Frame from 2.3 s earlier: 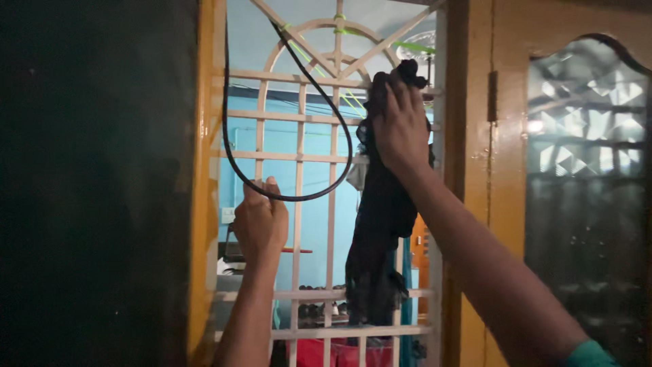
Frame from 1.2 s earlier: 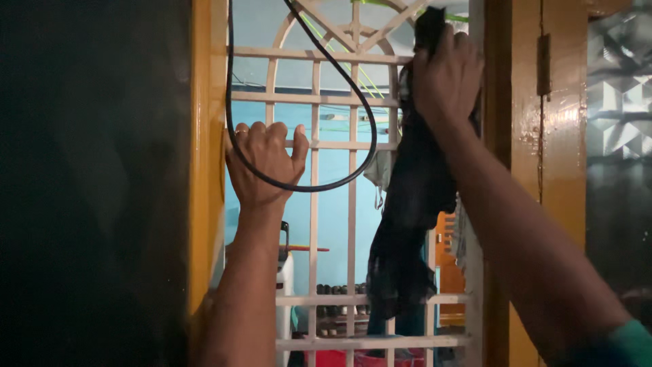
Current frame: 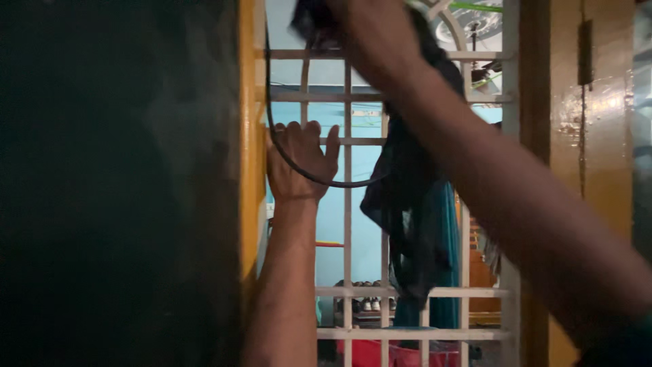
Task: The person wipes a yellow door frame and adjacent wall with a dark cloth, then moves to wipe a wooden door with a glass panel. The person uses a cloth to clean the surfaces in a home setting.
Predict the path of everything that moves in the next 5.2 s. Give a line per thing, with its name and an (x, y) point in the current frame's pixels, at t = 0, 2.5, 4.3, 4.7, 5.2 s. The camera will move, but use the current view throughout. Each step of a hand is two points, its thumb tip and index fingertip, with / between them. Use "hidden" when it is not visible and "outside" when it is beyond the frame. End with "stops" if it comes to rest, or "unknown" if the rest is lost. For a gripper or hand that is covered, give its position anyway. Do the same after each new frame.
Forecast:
dark cloth: (413, 163) (409, 139) (366, 116) (375, 110) (374, 124)
left hand: (334, 125)/(312, 136) (300, 135)/(279, 142) (296, 146)/(279, 159) (301, 142)/(283, 155) (291, 146)/(269, 155)
right hand: (334, 22)/outside (381, 11)/(387, 10) (277, 17)/outside (276, 31)/(282, 17) (280, 17)/(277, 2)

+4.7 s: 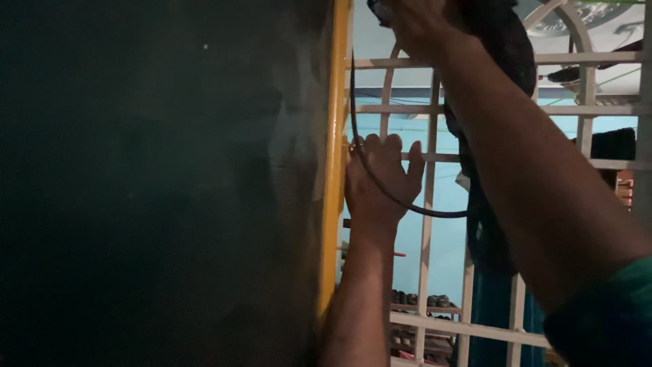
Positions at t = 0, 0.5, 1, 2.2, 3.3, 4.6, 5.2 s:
dark cloth: (494, 102) (494, 118) (485, 139) (474, 154) (492, 201) (517, 226) (490, 245)
left hand: (417, 142)/(396, 153) (405, 144)/(380, 153) (409, 142)/(385, 150) (413, 155)/(393, 147) (420, 137)/(389, 144) (410, 130)/(383, 141) (402, 124)/(374, 136)
right hand: (389, 28)/(395, 13) (396, 15)/(395, 1) (383, 63)/(380, 45) (367, 126)/(366, 93) (459, 114)/(470, 76) (541, 108)/(580, 82) (473, 140)/(489, 108)

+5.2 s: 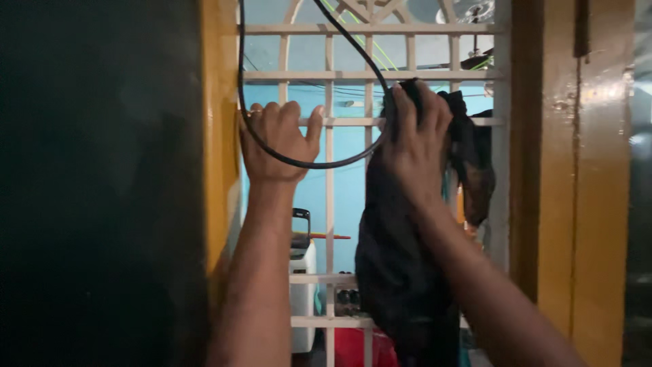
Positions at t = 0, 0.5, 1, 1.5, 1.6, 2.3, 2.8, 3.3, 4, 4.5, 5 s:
dark cloth: (407, 224) (405, 256) (408, 242) (412, 266) (423, 268) (464, 282) (428, 272) (410, 307) (366, 283) (471, 319) (381, 288)
left hand: (317, 108)/(291, 122) (320, 105)/(296, 123) (319, 108)/(296, 120) (344, 176)/(308, 139) (345, 198)/(315, 165) (366, 226)/(337, 223) (411, 257)/(346, 207) (382, 274)/(341, 225) (397, 288)/(320, 244) (448, 183)/(394, 166) (451, 35)/(364, 65)
right hand: (386, 122)/(397, 89) (395, 186)/(418, 149) (394, 146)/(408, 119) (394, 208)/(396, 181) (402, 215)/(402, 188) (475, 203)/(462, 183) (387, 173)/(383, 144) (363, 203)/(360, 171) (333, 224)/(342, 216) (479, 172)/(458, 149) (378, 122)/(426, 45)

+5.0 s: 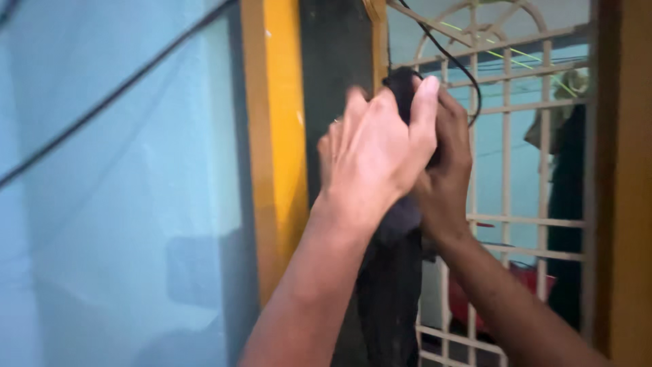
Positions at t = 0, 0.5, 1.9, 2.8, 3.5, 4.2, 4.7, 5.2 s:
dark cloth: (395, 224) (321, 153) (290, 163) (297, 122) (302, 43) (327, 27) (359, 32) (357, 76)
left hand: (421, 88)/(390, 102) (240, 2)/(235, 4) outside (284, 46)/(276, 20) outside outside outside outside
right hand: (395, 133)/(412, 93) outside (267, 65)/outside (299, 54)/outside outside outside outside outside

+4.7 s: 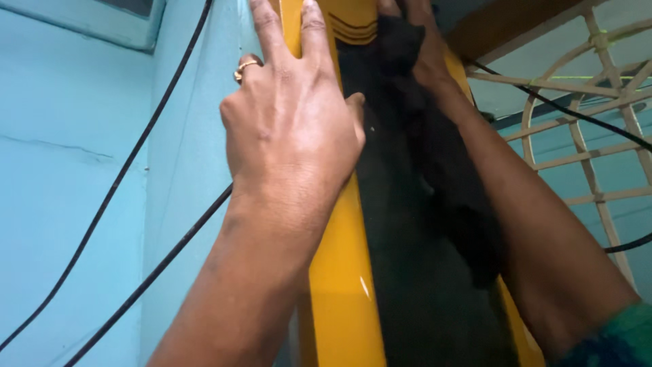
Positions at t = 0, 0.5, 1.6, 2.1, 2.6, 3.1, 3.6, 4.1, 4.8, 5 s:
dark cloth: (438, 148) (450, 183) (387, 296) (375, 271) (368, 348) (420, 233) (377, 189) (430, 242) (398, 257) (436, 265)
left hand: (350, 99)/outside (331, 108)/(297, 13) (322, 101)/(257, 52) (313, 116)/(246, 58) (327, 144)/(239, 41) (331, 145)/(235, 40) (321, 134)/(246, 45) (321, 113)/(265, 69) (319, 171)/(242, 83) (317, 171)/(242, 85)
right hand: (390, 12)/outside (441, 84)/(456, 70) (361, 211)/(363, 161) (336, 191)/(345, 134) (338, 299)/(343, 235) (395, 129)/(412, 94) (356, 103)/(370, 63) (399, 135)/(420, 111) (371, 175)/(391, 128) (419, 179)/(440, 143)

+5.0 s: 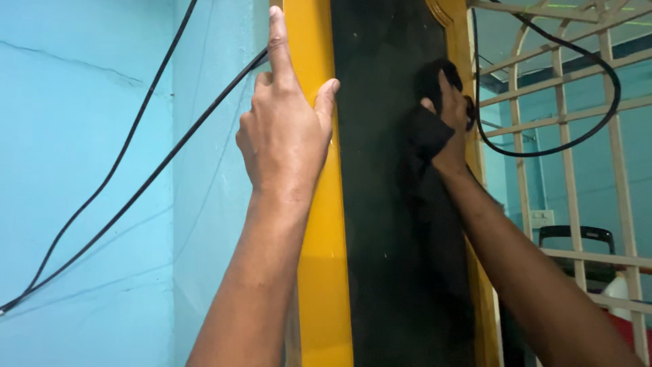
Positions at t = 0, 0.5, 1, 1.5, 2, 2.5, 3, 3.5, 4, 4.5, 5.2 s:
dark cloth: (433, 173) (363, 234) (372, 153) (339, 285) (358, 186) (367, 261) (414, 200) (389, 174) (449, 182) (436, 248) (380, 253)
left hand: (328, 84)/(270, 12) (320, 80)/(266, 14) (303, 66)/(270, 11) (293, 68)/(277, 23) (297, 75)/(278, 29) (327, 92)/(296, 83) (335, 105)/(295, 71) (341, 104)/(296, 82) (332, 99)/(297, 89) (319, 105)/(285, 90) (327, 120)/(284, 80)
right hand: (420, 99)/(443, 66) (338, 169)/(352, 120) (334, 58)/(346, 12) (312, 242)/(325, 179) (310, 64)/(330, 24) (342, 218)/(352, 168) (392, 124)/(414, 95) (368, 111)/(385, 74) (432, 110)/(446, 88) (425, 179)/(445, 159) (362, 218)/(375, 178)

